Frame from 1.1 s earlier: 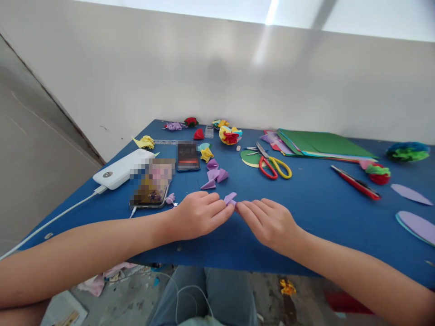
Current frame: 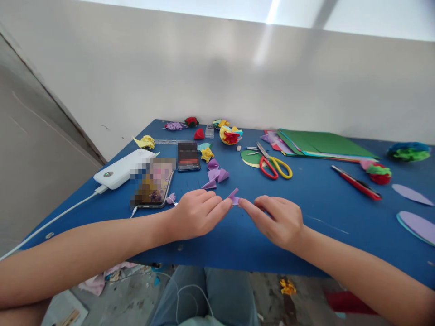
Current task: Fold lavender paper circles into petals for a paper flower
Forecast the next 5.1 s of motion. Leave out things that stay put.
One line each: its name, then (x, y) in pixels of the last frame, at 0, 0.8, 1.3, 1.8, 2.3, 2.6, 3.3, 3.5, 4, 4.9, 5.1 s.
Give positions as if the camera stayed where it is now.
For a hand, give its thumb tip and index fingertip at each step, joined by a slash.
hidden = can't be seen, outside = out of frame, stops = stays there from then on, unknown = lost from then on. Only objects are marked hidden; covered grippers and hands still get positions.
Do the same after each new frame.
folded lavender paper petal: (234, 197) (233, 197) (232, 196) (229, 197) (230, 198) (230, 198) (229, 197) (230, 197) (229, 196) (228, 197) (224, 196)
right hand: (252, 210)/(240, 201) (243, 207)/(240, 195) (248, 201)/(245, 194) (246, 211)/(239, 204) (250, 216)/(239, 207) (250, 216)/(239, 206) (244, 213)/(235, 205) (244, 212)/(235, 205) (245, 213)/(237, 207) stops

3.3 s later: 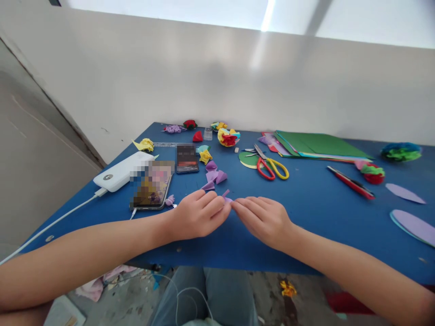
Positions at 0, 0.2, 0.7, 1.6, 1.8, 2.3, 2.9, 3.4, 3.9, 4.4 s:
left hand: (223, 210)/(229, 206) (225, 212)/(229, 206) (226, 215)/(230, 206) stops
right hand: (241, 214)/(232, 206) (242, 212)/(233, 206) (242, 213)/(234, 208) (241, 214)/(234, 209) stops

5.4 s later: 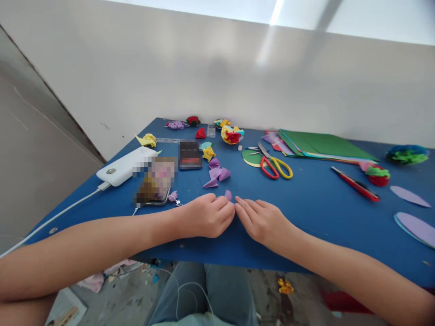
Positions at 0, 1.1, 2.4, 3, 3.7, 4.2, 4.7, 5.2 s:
folded lavender paper petal: (228, 196) (234, 196) (235, 195) (236, 195) (237, 198) (233, 195) (238, 196) (234, 193)
left hand: (230, 218)/(229, 211) (228, 212)/(227, 208) (229, 214)/(228, 210) (229, 212)/(233, 207) (231, 215)/(231, 209) (230, 206)/(230, 203) (229, 212)/(231, 205) (229, 210)/(230, 201)

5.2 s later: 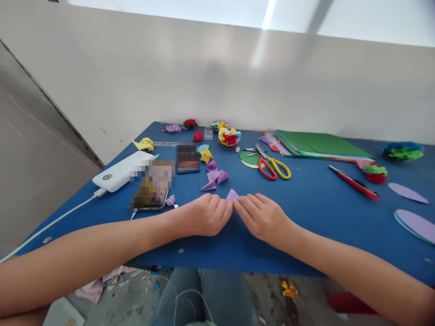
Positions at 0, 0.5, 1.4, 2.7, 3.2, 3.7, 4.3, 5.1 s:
folded lavender paper petal: (232, 196) (234, 196) (234, 196) (233, 203) (231, 200) (232, 202) (233, 212) (234, 215)
left hand: (228, 213)/(228, 203) (227, 209)/(228, 204) (231, 200)/(230, 209) (226, 208)/(230, 203) (225, 209)/(229, 202) (225, 211)/(229, 205) (228, 214)/(231, 211) (227, 218)/(230, 213)
right hand: (241, 209)/(236, 206) (241, 209)/(235, 203) (246, 209)/(237, 204) (241, 209)/(236, 205) (243, 208)/(236, 202) (241, 211)/(238, 205) (247, 220)/(236, 210) (249, 220)/(239, 213)

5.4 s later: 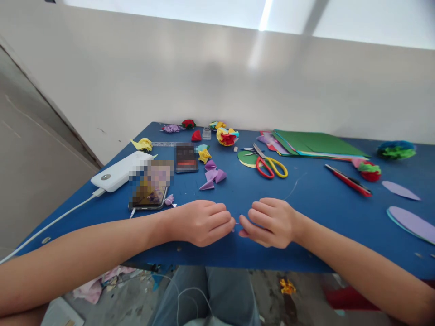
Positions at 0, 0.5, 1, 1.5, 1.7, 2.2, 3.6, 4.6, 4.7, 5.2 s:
folded lavender paper petal: (234, 225) (232, 215) (230, 211) (229, 207) hidden hidden hidden hidden hidden hidden
left hand: (227, 230)/(232, 223) (227, 218)/(231, 213) (225, 212)/(230, 208) (225, 207)/(228, 202) (224, 206)/(227, 201) (221, 204)/(224, 199) (217, 199)/(219, 197) stops
right hand: (241, 231)/(241, 220) (246, 214)/(238, 211) (248, 208)/(235, 204) (246, 208)/(233, 201) (246, 206)/(233, 200) (246, 206)/(232, 198) (246, 207)/(227, 196) (243, 209)/(226, 195) (244, 209)/(226, 195) (238, 208)/(225, 197)

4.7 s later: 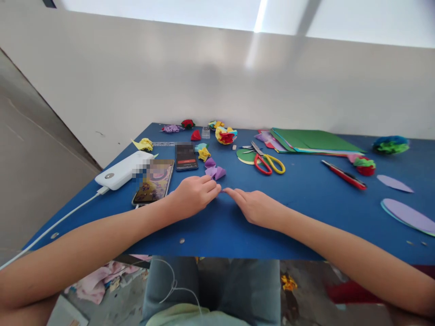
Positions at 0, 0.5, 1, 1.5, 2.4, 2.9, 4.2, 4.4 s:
folded lavender paper petal: hidden hidden hidden (221, 194) (218, 184) (218, 183) (216, 189) (217, 190)
right hand: (242, 202)/(225, 190) (237, 202)/(225, 192) (237, 200)/(224, 195) (244, 190)/(231, 186) (222, 189)/(228, 193) (222, 188)/(220, 184) (230, 189)/(222, 183) (231, 191)/(222, 184)

